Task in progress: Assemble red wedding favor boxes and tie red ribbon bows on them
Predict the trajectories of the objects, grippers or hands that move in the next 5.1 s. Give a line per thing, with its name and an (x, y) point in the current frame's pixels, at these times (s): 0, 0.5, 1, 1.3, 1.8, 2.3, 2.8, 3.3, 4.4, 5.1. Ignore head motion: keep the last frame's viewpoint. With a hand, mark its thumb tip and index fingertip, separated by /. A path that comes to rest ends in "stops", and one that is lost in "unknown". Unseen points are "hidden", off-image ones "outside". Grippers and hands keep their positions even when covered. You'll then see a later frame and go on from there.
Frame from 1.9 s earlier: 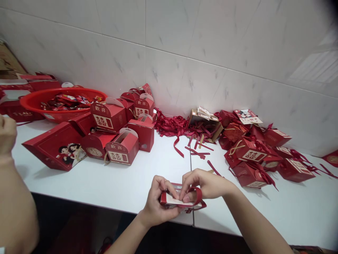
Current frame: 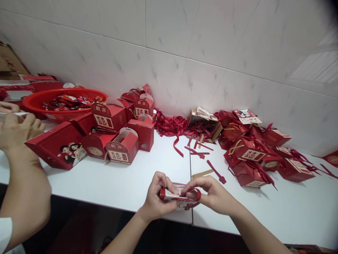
red and white illustrated favor box with strap: (181, 197) (180, 197) (181, 196) (180, 196) (179, 194) (183, 195) (217, 164) (293, 167) stops
red favor box with rounded flaps: (123, 147) (123, 147) (123, 147) (123, 147) (123, 147) (123, 147) (123, 147) (123, 147) (164, 176) (165, 174)
left hand: (181, 201)/(165, 187) (181, 202)/(181, 198) (181, 199)/(180, 197) (180, 194)/(179, 193) (180, 201)/(181, 191) (181, 206)/(182, 201) (181, 186)/(175, 164) (149, 180)/(143, 168) (153, 171)/(164, 156) (164, 179)/(170, 168)
right hand: (186, 196)/(180, 195) (189, 204)/(183, 203) (187, 204)/(184, 199) (190, 202)/(185, 192) unknown

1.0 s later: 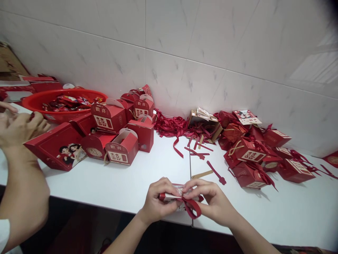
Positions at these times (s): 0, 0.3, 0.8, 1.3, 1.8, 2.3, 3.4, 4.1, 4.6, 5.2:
red and white illustrated favor box with strap: (181, 198) (180, 197) (179, 195) (183, 196) (217, 165) (293, 167) stops
red favor box with rounded flaps: (122, 148) (122, 148) (122, 148) (122, 148) (122, 148) (122, 148) (164, 177) (164, 175) (164, 176) (166, 177)
red satin ribbon: (176, 147) (176, 147) (176, 147) (176, 147) (176, 147) (176, 147) (176, 147) (177, 146) (185, 145) (196, 175)
left hand: (181, 200)/(180, 198) (180, 195)/(179, 194) (180, 203)/(181, 193) (181, 208)/(182, 202) (181, 187)/(175, 165) (149, 181)/(143, 169) (153, 172)/(164, 157) (164, 180)/(170, 169) (163, 180)/(168, 171) (166, 183)/(169, 170)
right hand: (187, 206)/(183, 201) (190, 204)/(185, 193) unknown

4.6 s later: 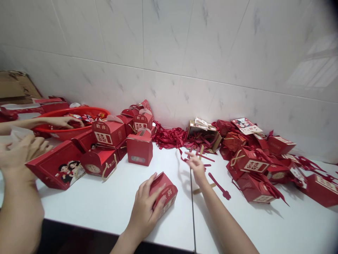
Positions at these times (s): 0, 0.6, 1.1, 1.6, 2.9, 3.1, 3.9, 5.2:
red favor box with rounded flaps: (163, 193) (165, 194) (165, 197) (166, 199) (166, 200) (167, 201) (167, 200) (162, 208)
red satin ribbon: (184, 157) (195, 191) (187, 206) (186, 200) (186, 199) (182, 198) (221, 238) (170, 198)
left hand: (161, 198)/(166, 187) (164, 201)/(167, 185) (162, 195)/(168, 183) (166, 188)/(171, 190) (169, 193)/(175, 194) (167, 187)/(175, 187) (162, 179)/(160, 163) (153, 188)/(153, 176)
right hand: (189, 158)/(191, 166) (198, 198)/(196, 191) (182, 202)/(183, 202) (179, 197)/(180, 193) (180, 200)/(174, 198) (182, 193)/(178, 185) outside (160, 187)/(161, 192)

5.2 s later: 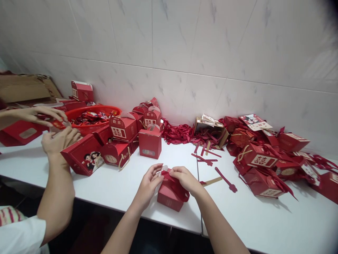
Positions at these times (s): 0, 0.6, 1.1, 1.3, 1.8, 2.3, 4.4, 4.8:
red favor box with rounded flaps: (172, 192) (172, 192) (172, 192) (172, 192) (172, 189) (172, 189) (176, 196) (177, 198)
red satin ribbon: (178, 186) (176, 186) (167, 176) (167, 176) (155, 175) (174, 178) (179, 181) (178, 183)
left hand: (164, 174)/(163, 165) (163, 175)/(164, 166) (160, 175)/(164, 165) (155, 174)/(162, 165) (134, 177)/(132, 170) (155, 173)/(160, 176) unknown
right hand: (170, 174)/(171, 179) (168, 177)/(172, 181) (166, 176)/(167, 181) (166, 175)/(167, 181) (205, 184)/(201, 192) (199, 184)/(191, 187) (210, 144)/(208, 144) (212, 142)/(208, 144)

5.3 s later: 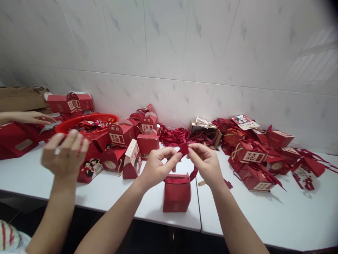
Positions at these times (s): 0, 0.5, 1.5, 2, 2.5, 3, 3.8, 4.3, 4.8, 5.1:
red favor box with rounded flaps: (177, 193) (177, 193) (177, 193) (179, 190) (180, 191) (180, 204) (176, 200) (177, 201) (199, 179) (245, 122)
red satin ribbon: (183, 151) (175, 165) (175, 184) (178, 184) (179, 187) (180, 192) (176, 193) (176, 194) (198, 168) (240, 113)
left hand: (182, 155)/(180, 162) (173, 158)/(175, 172) (132, 191)/(131, 195) (173, 183)/(166, 177) (164, 191)/(162, 197) (174, 194)/(183, 195) (163, 189)/(166, 194) (164, 188)/(160, 192) (162, 186)/(155, 169) (161, 190)/(157, 175)
right hand: (189, 149)/(187, 149) (190, 162)/(178, 163) (219, 189)/(218, 183) (185, 181)/(185, 174) (198, 182)/(202, 193) (179, 194)/(180, 200) (194, 197)/(195, 198) (198, 201)/(195, 190) (206, 185)/(210, 160) (238, 149)/(259, 137)

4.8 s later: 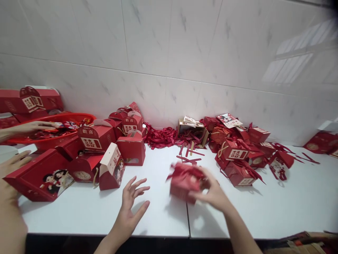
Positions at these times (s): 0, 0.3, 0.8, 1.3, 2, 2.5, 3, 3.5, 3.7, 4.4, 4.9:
red favor box with rounded flaps: (186, 183) (230, 122) stops
red satin ribbon: (185, 171) (225, 113) stops
red strap with flower-shaped end: (187, 160) (187, 160) (183, 159) (175, 169) (148, 200) (146, 208) (145, 207) (153, 186) (156, 200) (148, 215) (147, 220)
plain dark red strap: hidden hidden (192, 160) (185, 172) (179, 180) stops
small gold fastener: hidden hidden hidden hidden hidden hidden hidden (177, 179) (173, 199) (164, 202) (162, 205)
left hand: (145, 198)/(137, 178) (144, 202)/(139, 185) (148, 213)/(149, 199) (149, 211)/(151, 202) (148, 189)/(149, 190) (148, 192)/(145, 193) (147, 191)/(145, 191) (163, 186)/(161, 179) (169, 200)/(170, 193) (161, 209)/(163, 204) (158, 214)/(162, 207)
right hand: (194, 192)/(197, 164) (225, 151)/(244, 137) (184, 160)/(185, 158) (181, 169)/(178, 170) (159, 200)/(150, 199) (197, 148)/(198, 146) (194, 145)/(194, 144) (180, 181)/(178, 182) (178, 199)/(172, 203) (164, 206)/(165, 203) (161, 208)/(162, 206)

